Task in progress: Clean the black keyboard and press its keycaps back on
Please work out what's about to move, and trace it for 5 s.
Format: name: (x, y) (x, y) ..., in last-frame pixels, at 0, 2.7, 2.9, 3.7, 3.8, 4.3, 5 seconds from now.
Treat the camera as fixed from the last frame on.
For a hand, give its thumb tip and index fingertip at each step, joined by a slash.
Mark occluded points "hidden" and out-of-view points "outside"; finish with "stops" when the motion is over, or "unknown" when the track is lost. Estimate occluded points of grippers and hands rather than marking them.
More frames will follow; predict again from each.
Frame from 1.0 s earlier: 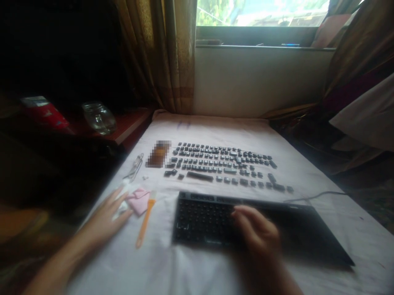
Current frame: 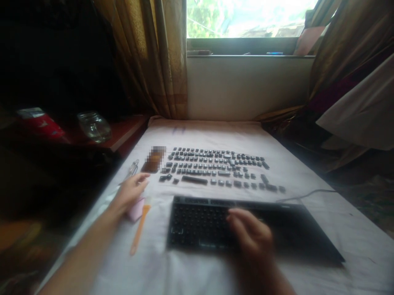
left hand: (150, 182)/(151, 181) (147, 184)/(150, 177) (151, 184)/(154, 184) (155, 186)/(156, 183) (154, 186)/(155, 181) (169, 178)/(171, 175) (170, 181)/(172, 176)

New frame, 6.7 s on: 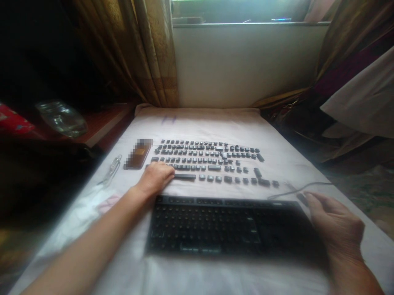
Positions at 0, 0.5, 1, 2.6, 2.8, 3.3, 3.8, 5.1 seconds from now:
black keyboard: (228, 225) (228, 225) (228, 225) (228, 225) (225, 226) (213, 227) (216, 229) (216, 229)
wire keycap puller with black handle: (302, 198) (302, 198) (302, 198) (302, 198) (302, 198) (302, 198) hidden (307, 206)
left hand: (173, 175)/(172, 176) (175, 177)/(176, 176) (170, 176)/(172, 172) (167, 183)/(169, 182) (156, 200)/(159, 191) (149, 198)/(152, 192) (150, 198)/(153, 192) (148, 198)/(155, 191)
right hand: (307, 195)/(306, 193) (305, 195)/(301, 194) (295, 187)/(291, 186) (309, 204)/(307, 200) (306, 214)/(307, 211) (300, 200)/(304, 199) unknown

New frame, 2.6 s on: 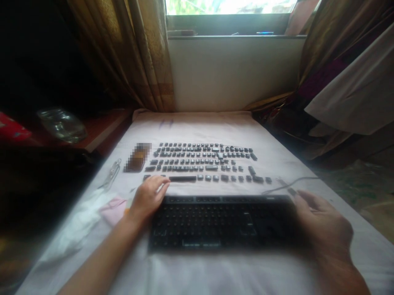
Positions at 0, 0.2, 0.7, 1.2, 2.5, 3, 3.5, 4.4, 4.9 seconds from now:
pink cleaning cloth: (113, 211) (113, 211) (113, 211) (113, 211) (113, 211) (113, 211) (117, 212) (163, 211) (176, 236)
black keyboard: (224, 220) (223, 221) (213, 221) (217, 221) stops
wire keycap puller with black handle: (292, 192) (292, 192) (292, 192) hidden (299, 196) (302, 203) stops
left hand: (167, 183)/(168, 183) (157, 200)/(159, 192) (150, 199)/(152, 193) (151, 199)/(153, 193) (148, 199)/(155, 192) (143, 197)/(148, 192) (114, 205)/(115, 203) (151, 204)/(154, 205) (173, 227)/(177, 218)
right hand: (297, 196)/(295, 193) (295, 206)/(296, 204) (290, 194)/(293, 193) unknown

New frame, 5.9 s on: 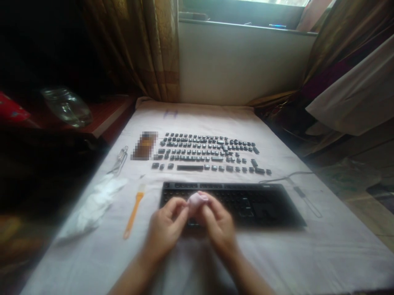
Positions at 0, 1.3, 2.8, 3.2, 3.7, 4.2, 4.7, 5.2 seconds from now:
pink cleaning cloth: (196, 202) (166, 193) (172, 196) (179, 197) (190, 198) (177, 193) (187, 196) (203, 196)
left hand: (188, 209)/(188, 209) (160, 191)/(166, 183) (166, 194)/(172, 183) (166, 194)/(172, 184) (165, 194)/(172, 184) (161, 192)/(167, 184) stops
right hand: (200, 205)/(195, 194) (172, 196)/(168, 196) (179, 200)/(172, 199) (186, 199)/(180, 200) (197, 197)/(191, 201) (186, 194)/(182, 196) (194, 199)/(187, 200) (211, 200)/(202, 200)

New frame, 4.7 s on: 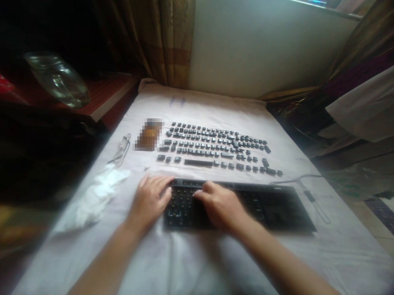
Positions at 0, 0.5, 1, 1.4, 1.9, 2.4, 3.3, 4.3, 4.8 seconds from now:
pink cleaning cloth: (197, 194) (213, 196) (203, 188) (203, 193) (215, 192) (207, 193) (225, 191) (226, 193) (236, 191)
right hand: (204, 198)/(195, 198) (221, 200)/(210, 198) (209, 191)/(203, 193) (207, 197)/(202, 198) (222, 194)/(214, 192) (213, 195)/(209, 198) (229, 194)/(224, 195) (231, 196)/(225, 197) (242, 195)/(234, 193)

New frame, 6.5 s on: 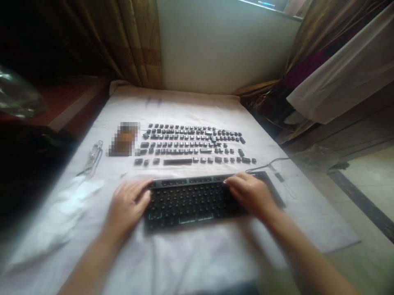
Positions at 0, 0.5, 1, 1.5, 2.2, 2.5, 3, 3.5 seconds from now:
pink cleaning cloth: (225, 182) (229, 186) (230, 187) (238, 181) (236, 185) (235, 190) (232, 193) (234, 195)
right hand: (231, 184)/(226, 184) (234, 188)/(228, 188) (235, 189)/(228, 189) (244, 182)/(239, 183) (241, 186)/(236, 186) (241, 191)/(237, 192) (237, 196)/(230, 194) (239, 199)/(232, 198)

